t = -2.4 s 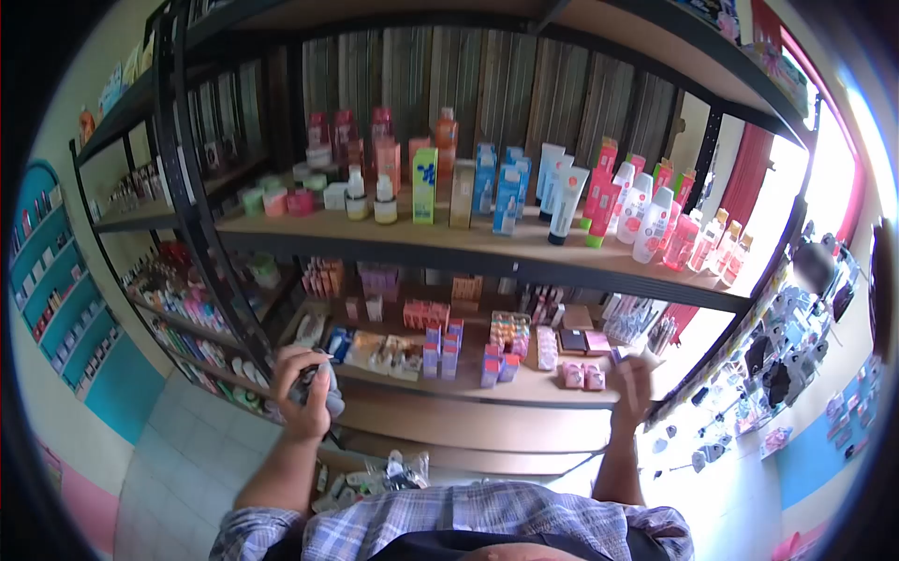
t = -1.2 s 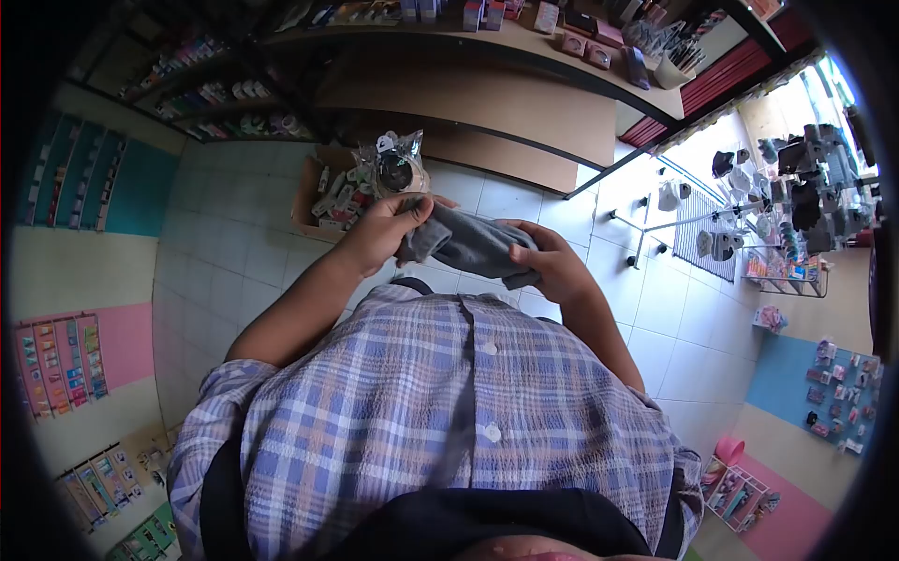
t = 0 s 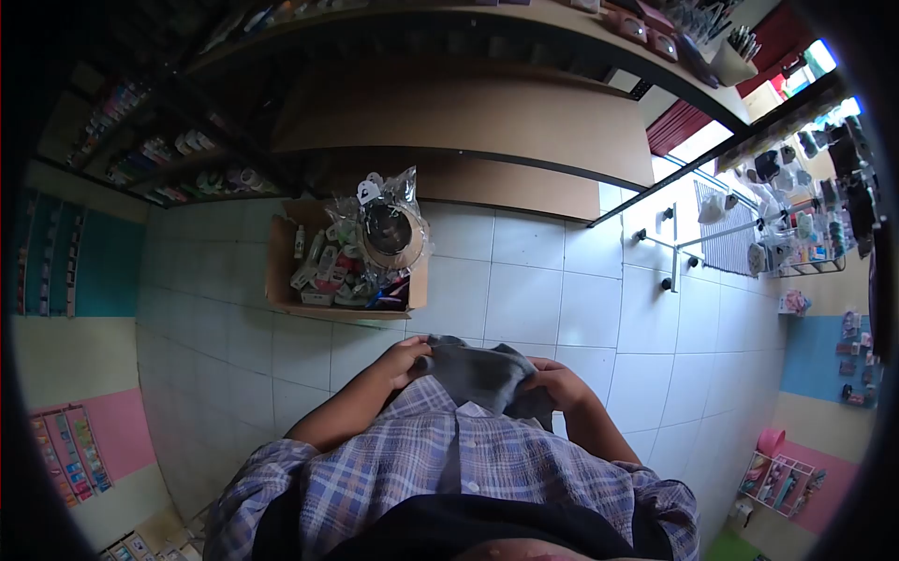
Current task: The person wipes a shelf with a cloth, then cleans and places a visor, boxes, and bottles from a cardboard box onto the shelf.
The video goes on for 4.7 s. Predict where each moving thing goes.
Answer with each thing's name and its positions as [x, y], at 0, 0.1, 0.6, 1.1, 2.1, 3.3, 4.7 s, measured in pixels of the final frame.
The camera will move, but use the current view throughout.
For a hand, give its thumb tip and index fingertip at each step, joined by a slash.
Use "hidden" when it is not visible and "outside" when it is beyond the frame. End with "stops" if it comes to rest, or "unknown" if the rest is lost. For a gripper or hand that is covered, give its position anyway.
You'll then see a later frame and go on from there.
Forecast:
gray cloth: [480, 376] [478, 362] [488, 316] [477, 318] [589, 158] [544, 141] [525, 138]
left hand: [431, 348]/[438, 340] [446, 336]/[455, 334] [433, 290]/[450, 283] [406, 290]/[433, 295] [551, 179]/[563, 159] [479, 129]/[487, 127] [517, 99]/[517, 103]
right hand: [527, 382]/[506, 369] [510, 370]/[491, 356] [529, 320]/[521, 321] [519, 296]/[505, 287] [589, 135]/[576, 134] [590, 128]/[571, 121] [541, 166]/[531, 150]

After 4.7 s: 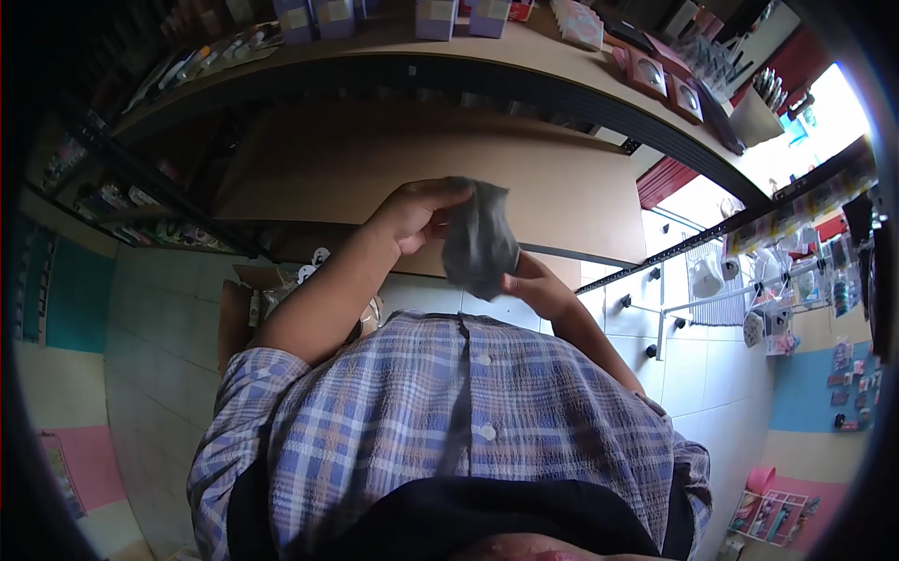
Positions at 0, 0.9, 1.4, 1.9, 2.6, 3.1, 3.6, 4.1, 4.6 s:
gray cloth: [479, 238] [484, 244] [506, 216] [487, 187] [477, 197] [490, 196] [464, 188] [390, 174] [451, 194]
left hand: [469, 188]/[471, 189] [455, 215]/[458, 212] [467, 193]/[463, 185] [457, 168]/[458, 156] [450, 181]/[448, 178] [495, 205]/[497, 182] [471, 210]/[467, 190] [433, 189]/[399, 165] [448, 194]/[440, 187]
right hand: [498, 280]/[491, 244] [530, 223]/[522, 232] [551, 210]/[550, 198] [510, 190]/[533, 157] [495, 193]/[499, 189] [501, 196]/[508, 184] [586, 219]/[607, 212] unknown

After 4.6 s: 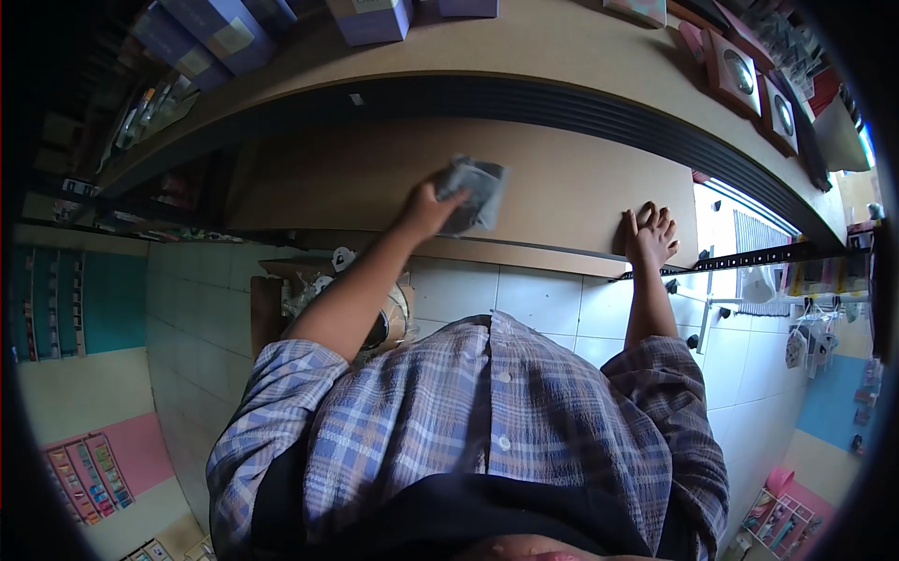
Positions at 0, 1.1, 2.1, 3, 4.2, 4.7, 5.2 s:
gray cloth: [472, 194] [326, 169] [576, 183] [511, 180] [686, 174] [678, 187] [670, 199]
left hand: [467, 196]/[459, 183] [333, 174]/[327, 161] [559, 222]/[567, 195] [446, 197]/[426, 171] unknown
right hand: [632, 213]/[656, 205] [634, 212]/[659, 205] [572, 214]/[582, 191] [495, 205]/[501, 172] [666, 167]/[682, 155] [537, 134]/[533, 104] [646, 195]/[669, 181]

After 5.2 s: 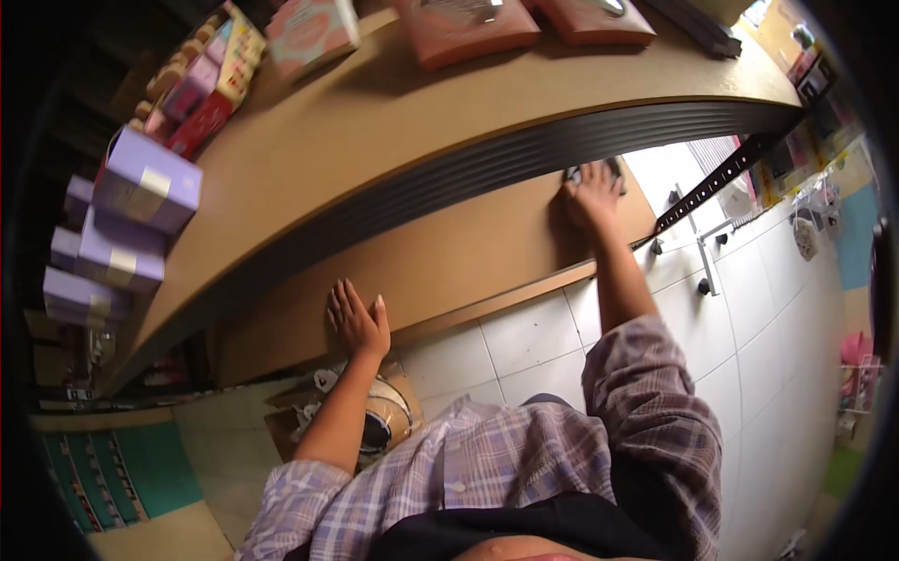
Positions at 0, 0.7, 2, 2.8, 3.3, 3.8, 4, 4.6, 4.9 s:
gray cloth: [594, 175] [453, 248] [219, 296] [433, 196] [375, 220] [335, 239] [441, 255] [384, 246] [428, 271]
left hand: [378, 302]/[346, 281] [500, 269]/[497, 241] [220, 299]/[223, 294] [441, 199]/[455, 186] [356, 253]/[360, 239] [340, 239]/[338, 231] [462, 287]/[458, 259] [374, 278]/[370, 254] [427, 307]/[413, 276]
right hand: [568, 186]/[584, 157] [601, 209]/[634, 198] [596, 207]/[633, 195] [591, 211]/[630, 199] [593, 212]/[631, 199] [590, 210]/[627, 197] [547, 218]/[563, 188] [384, 284]/[369, 257] [433, 309]/[415, 278]

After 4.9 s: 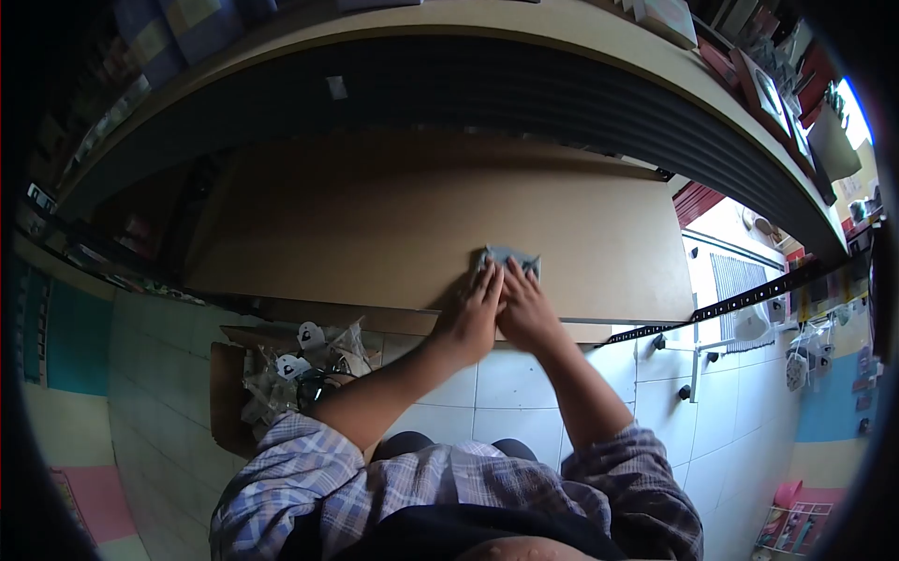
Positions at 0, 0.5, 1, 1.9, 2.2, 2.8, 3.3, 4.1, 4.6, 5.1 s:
gray cloth: [508, 266] [443, 257] [451, 246] [471, 276] [465, 209] [560, 282] [440, 327] [289, 429] [235, 467] [287, 475]
left hand: [491, 301]/[495, 264] [420, 295]/[424, 266] [444, 248]/[438, 222] [480, 343]/[464, 278] [461, 227]/[453, 205] [558, 319]/[554, 280] [430, 333]/[425, 317] [292, 418]/[307, 421] [240, 468]/[247, 466] [301, 490]/[293, 471]
right hand: [491, 308]/[489, 268] [427, 300]/[417, 269] [436, 276]/[429, 242] [463, 320]/[478, 277] [456, 236]/[464, 205] [542, 316]/[561, 282] [437, 346]/[435, 322] [491, 372]/[489, 359] [464, 392]/[472, 369] [420, 410]/[433, 392]

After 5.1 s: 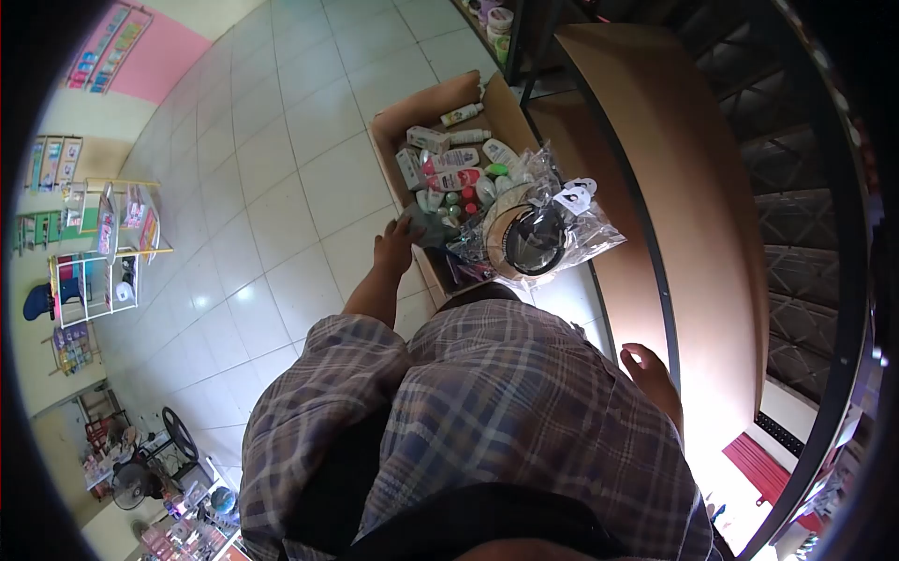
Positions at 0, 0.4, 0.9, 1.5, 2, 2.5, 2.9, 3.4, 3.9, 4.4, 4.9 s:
tan visor in clear plastic wrap: [527, 238] [527, 238] [527, 240] [598, 248] [658, 343] [692, 360] [721, 392] [707, 424] [718, 429] [729, 437] [705, 431]
left hand: [405, 243]/[419, 224] [426, 238]/[416, 227] [508, 233]/[496, 201] [567, 213]/[562, 214] [635, 355]/[654, 314] [673, 383]/[700, 346] [691, 397]/[728, 377] [689, 415]/[720, 408] [699, 426]/[721, 411] [713, 424]/[735, 419] [688, 426]/[689, 416]
right hand: [624, 351]/[626, 346] [586, 283]/[597, 277] [536, 274]/[559, 257] [626, 303]/[652, 261] [663, 395]/[677, 378] [678, 402]/[712, 392] [699, 433]/[734, 434] [682, 446]/[710, 470] [695, 444]/[714, 469] [705, 449]/[724, 477] [705, 465]/[690, 470]

